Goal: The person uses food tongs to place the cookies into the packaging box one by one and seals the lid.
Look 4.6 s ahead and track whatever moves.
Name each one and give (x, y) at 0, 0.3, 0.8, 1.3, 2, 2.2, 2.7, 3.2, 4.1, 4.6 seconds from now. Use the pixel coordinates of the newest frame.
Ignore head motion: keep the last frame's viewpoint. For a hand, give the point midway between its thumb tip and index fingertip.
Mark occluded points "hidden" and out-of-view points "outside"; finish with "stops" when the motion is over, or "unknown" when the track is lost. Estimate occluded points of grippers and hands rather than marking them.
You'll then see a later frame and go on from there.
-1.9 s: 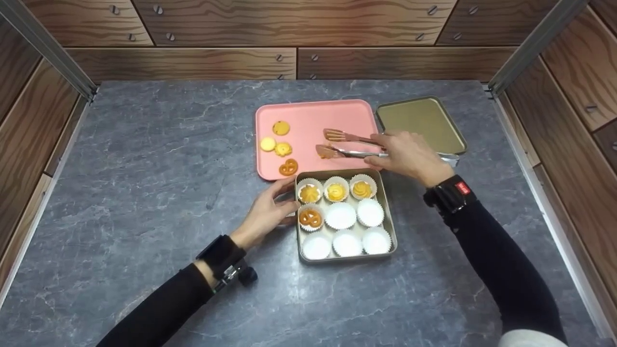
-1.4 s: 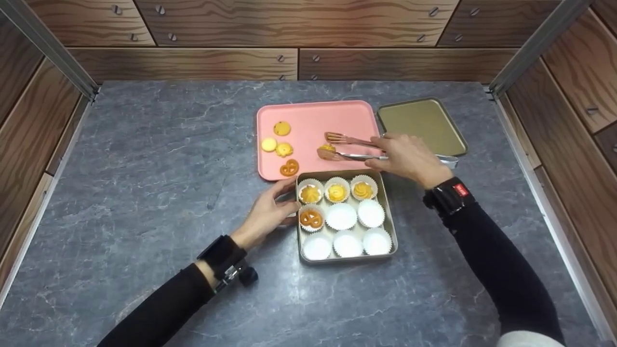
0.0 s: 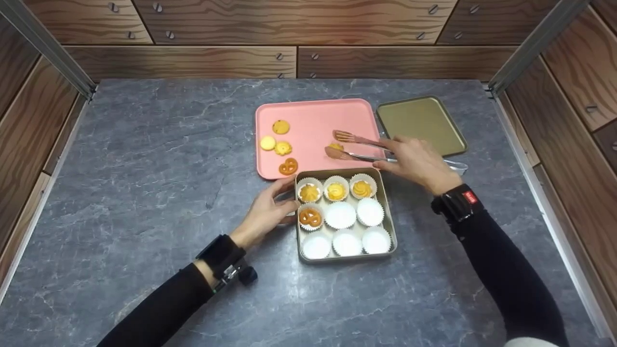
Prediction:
metal food tongs: (391, 154) (391, 157) (392, 156) (400, 155) (391, 156) (392, 156) (399, 154) (408, 178) (411, 210) (408, 207)
golden ridged flower cookie: (335, 149) (336, 148) (335, 149) (332, 153) (334, 151) (334, 150) (335, 145) (338, 169) (339, 213) (338, 217)
right hand: (381, 160) (383, 162) (384, 161) (390, 161) (383, 163) (384, 163) (389, 161) (399, 182) (400, 217) (398, 211)

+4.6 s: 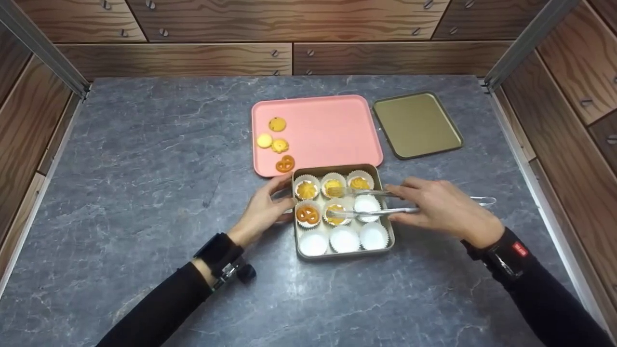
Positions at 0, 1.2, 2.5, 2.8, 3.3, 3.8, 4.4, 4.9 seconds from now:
metal food tongs: (405, 202) (335, 148) (394, 143) (386, 144) (387, 145) (399, 149) (428, 176) (447, 198)
brown pretzel-shaped cookie: (285, 164) (286, 161) (328, 146) (327, 146) (328, 146) (335, 147) (354, 173) (368, 193)
right hand: (395, 207) (329, 161) (383, 151) (379, 151) (379, 153) (391, 157) (416, 182) (431, 205)

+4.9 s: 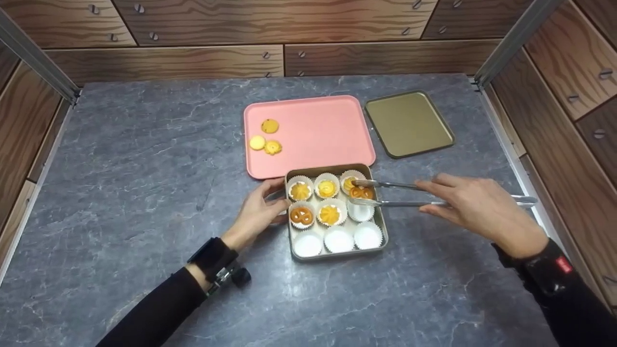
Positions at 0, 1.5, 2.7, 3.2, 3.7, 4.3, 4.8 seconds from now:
metal food tongs: (439, 196) (403, 167) (331, 137) (328, 138) (332, 140) (342, 140) (343, 140)
brown pretzel-shaped cookie: (362, 193) (357, 212) stops
yellow scalloped cookie: (273, 147) (273, 147) (273, 147) (272, 147) (276, 145) (288, 143) (289, 142)
right hand: (423, 203) (401, 173) (335, 146) (330, 147) (334, 150) (344, 151) (344, 151)

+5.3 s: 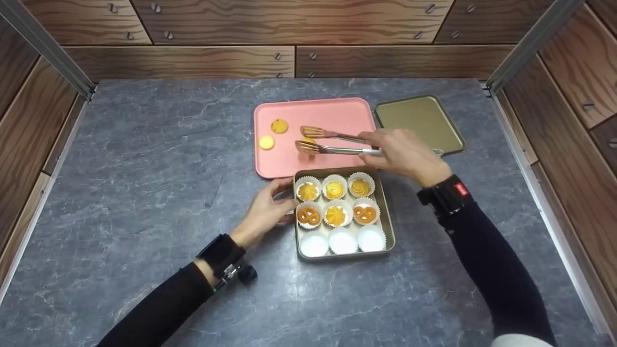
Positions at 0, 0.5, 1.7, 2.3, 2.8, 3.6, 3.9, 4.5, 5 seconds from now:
metal food tongs: (367, 146) (382, 166) (385, 228) (383, 230) (378, 189) (333, 141) (327, 139) (321, 138) (331, 138)
yellow scalloped cookie: (307, 144) (314, 163) (314, 240) stops
right hand: (366, 155) (382, 174) (384, 234) (381, 236) (377, 196) (336, 151) (329, 148) (325, 148) (334, 151)

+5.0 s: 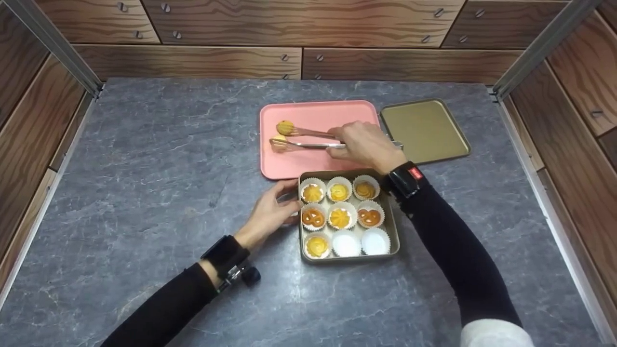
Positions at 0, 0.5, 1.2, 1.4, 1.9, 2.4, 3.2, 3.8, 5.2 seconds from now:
metal food tongs: (336, 141) (360, 150) (398, 175) (410, 185) (419, 207) (427, 223) (425, 228) (397, 174) (335, 133)
pale yellow round cookie: (279, 143) (295, 145) (324, 166) (330, 176) (337, 209) (345, 234) (344, 245) stops
right hand: (340, 153) (360, 158) (396, 182) (405, 191) (415, 214) (420, 230) (419, 235) (398, 181) (340, 144)

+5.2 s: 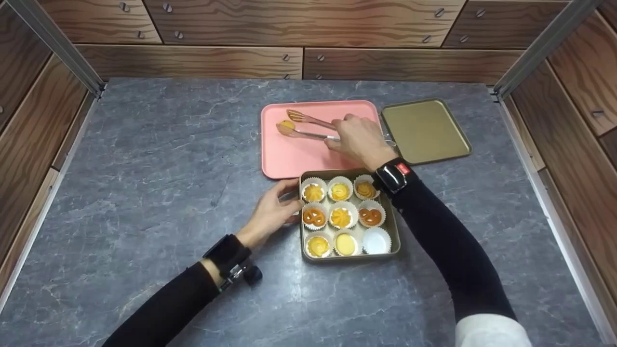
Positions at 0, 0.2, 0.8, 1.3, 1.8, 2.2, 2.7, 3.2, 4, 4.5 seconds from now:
metal food tongs: (336, 133) (335, 132) (340, 132) (361, 139) (389, 161) (413, 177) (437, 198) (459, 212) (460, 220) (459, 217)
round chocolate chip cookie: (286, 126) (287, 126) (291, 126) (301, 129) (318, 149) (338, 166) (354, 198) (371, 218) (377, 239) (375, 244)
right hand: (341, 144) (341, 144) (345, 145) (362, 148) (385, 168) (409, 183) (431, 204) (449, 219) (446, 231) (445, 224)

